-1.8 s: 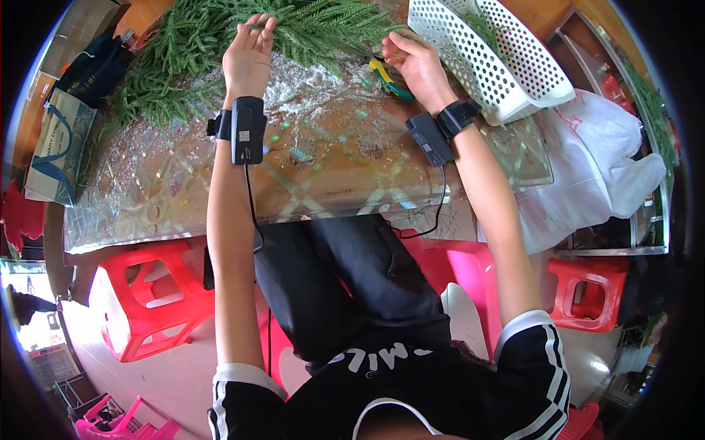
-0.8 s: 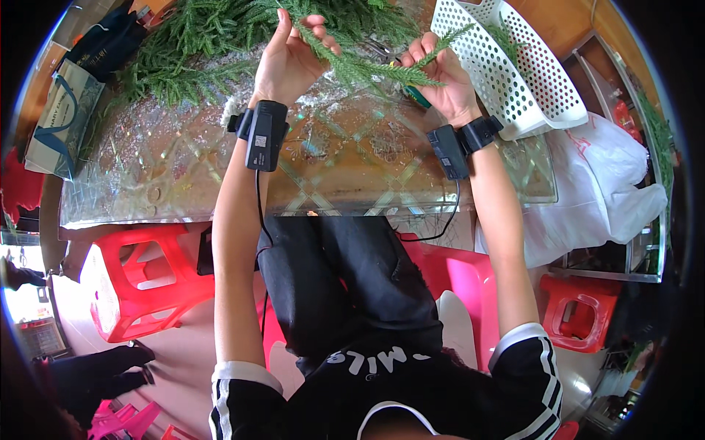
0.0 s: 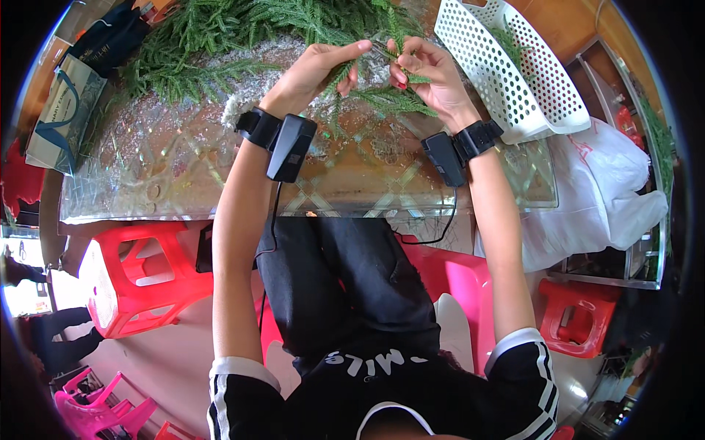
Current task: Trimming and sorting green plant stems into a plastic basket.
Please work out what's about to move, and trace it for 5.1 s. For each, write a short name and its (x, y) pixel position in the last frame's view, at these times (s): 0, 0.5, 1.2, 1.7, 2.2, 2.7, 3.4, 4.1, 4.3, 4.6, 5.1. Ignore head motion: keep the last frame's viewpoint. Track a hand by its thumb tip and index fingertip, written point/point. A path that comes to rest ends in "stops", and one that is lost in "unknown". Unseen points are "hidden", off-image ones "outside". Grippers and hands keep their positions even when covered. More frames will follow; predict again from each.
left hand: (366, 45)/(357, 80) (376, 56)/(365, 83) (379, 64)/(362, 89) (372, 52)/(376, 86) (378, 57)/(378, 90) (381, 60)/(379, 94) (376, 60)/(375, 94) (394, 83)/(368, 94) (397, 87)/(363, 88) (399, 94)/(363, 86) (400, 96)/(361, 88)

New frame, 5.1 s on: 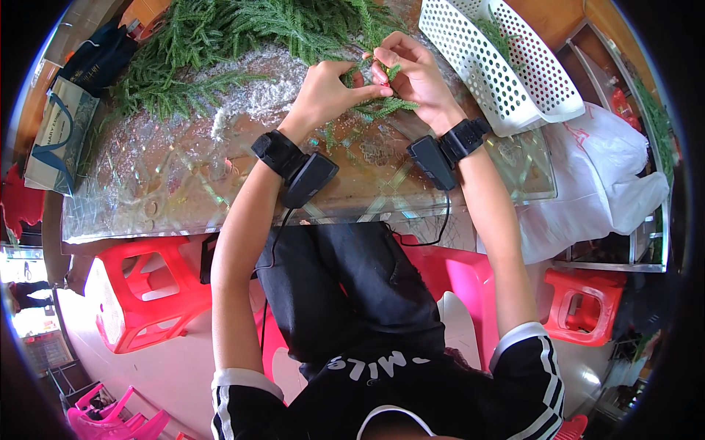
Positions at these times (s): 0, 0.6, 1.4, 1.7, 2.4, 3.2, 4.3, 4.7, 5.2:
left hand: (387, 96)/(347, 91) (382, 89)/(349, 93) (378, 87)/(349, 92) (383, 89)/(355, 92) (386, 90)/(354, 89) (381, 89)/(354, 84) (382, 88)/(358, 85) stops

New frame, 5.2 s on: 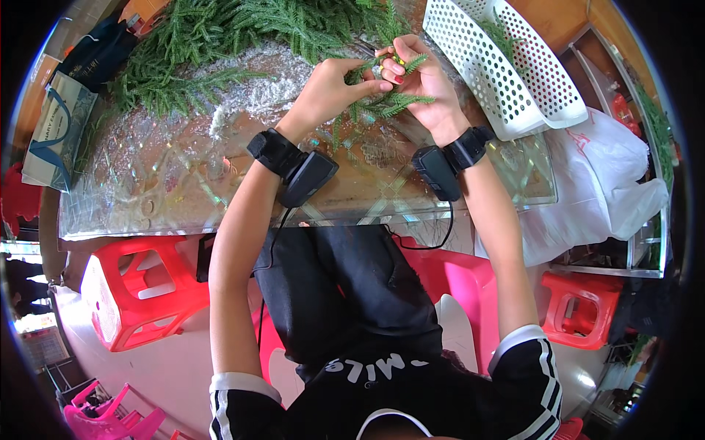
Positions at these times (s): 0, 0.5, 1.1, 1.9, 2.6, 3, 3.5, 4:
left hand: (387, 88)/(365, 87) (389, 86)/(367, 85) (368, 61)/(370, 79) (368, 67)/(365, 80) (351, 47)/(370, 75) (369, 74)/(367, 89) (371, 77)/(363, 73) (374, 79)/(369, 67)
right hand: (403, 40)/(395, 49) (404, 40)/(395, 49) (392, 43)/(392, 47) (391, 44)/(393, 45) (385, 47)/(386, 47) (384, 45)/(385, 48) (381, 49)/(384, 47) (391, 53)/(387, 45)

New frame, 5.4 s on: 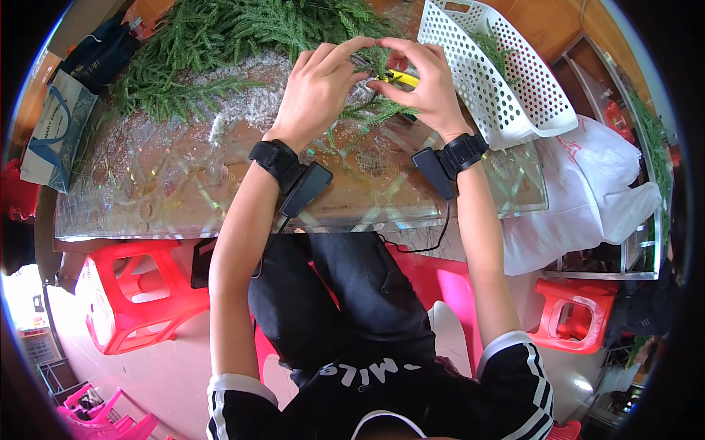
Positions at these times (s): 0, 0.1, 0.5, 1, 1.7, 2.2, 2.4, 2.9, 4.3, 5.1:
right hand: (376, 85)/(380, 45) (376, 83)/(381, 44) (373, 74)/(382, 36) (368, 84)/(383, 41) (369, 84)/(376, 51) (370, 84)/(378, 54) (368, 84)/(377, 50) (367, 83)/(372, 53) (374, 79)/(380, 53) (373, 86)/(368, 82)

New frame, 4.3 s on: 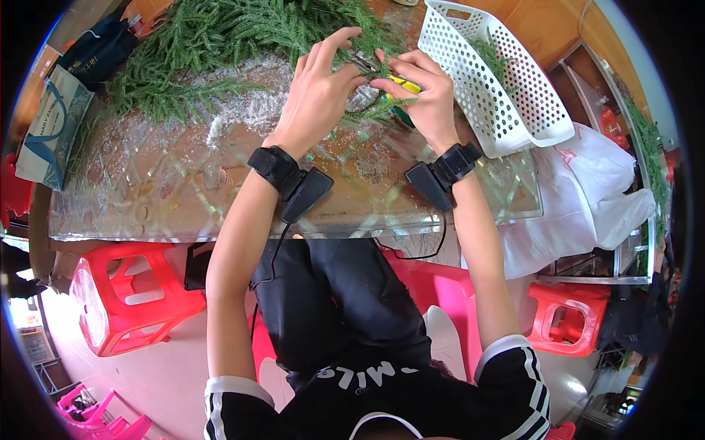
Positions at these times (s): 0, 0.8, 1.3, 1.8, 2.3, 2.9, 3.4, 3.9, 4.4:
green conifer sprig: (372, 92) (372, 102) (384, 104) (373, 105) (368, 103) (366, 104) (363, 95) stops
left hand: (359, 82)/(354, 80) (354, 87)/(351, 80) (361, 89)/(358, 81) (355, 94)/(384, 71) (353, 94)/(379, 74) (365, 93)/(357, 82) (364, 69)/(354, 82) (365, 75)/(347, 71) (368, 85)/(365, 74)
right hand: (376, 86)/(383, 60) (375, 92)/(370, 88) (383, 78)/(379, 97) (382, 87)/(375, 89) (380, 96)/(376, 90) (375, 95)/(366, 87) (381, 94)/(368, 81) (376, 93)/(376, 81) (375, 81)/(383, 67)

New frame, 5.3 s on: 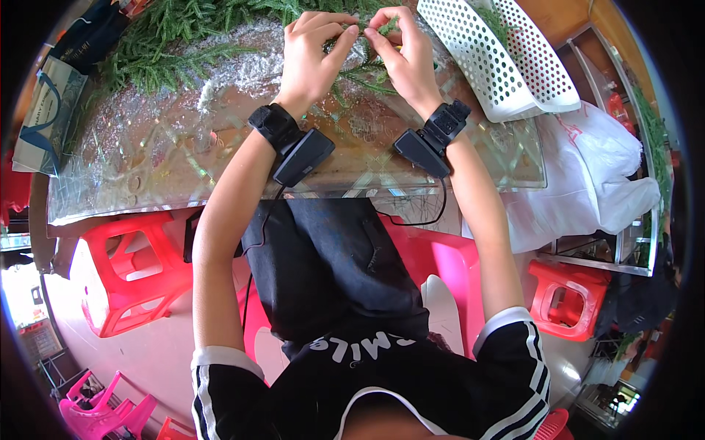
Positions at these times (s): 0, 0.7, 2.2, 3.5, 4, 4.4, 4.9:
left hand: (353, 33)/(345, 39) (353, 34)/(345, 37) (359, 38)/(352, 30) (350, 29)/(374, 13) (353, 27)/(381, 26) (346, 39)/(372, 26) (354, 30)/(352, 26)
right hand: (372, 33)/(374, 23) (366, 34)/(365, 25) (372, 33)/(372, 20) (370, 35)/(362, 40) (374, 41)/(363, 35) (372, 50)/(364, 44) (369, 43)/(362, 43)

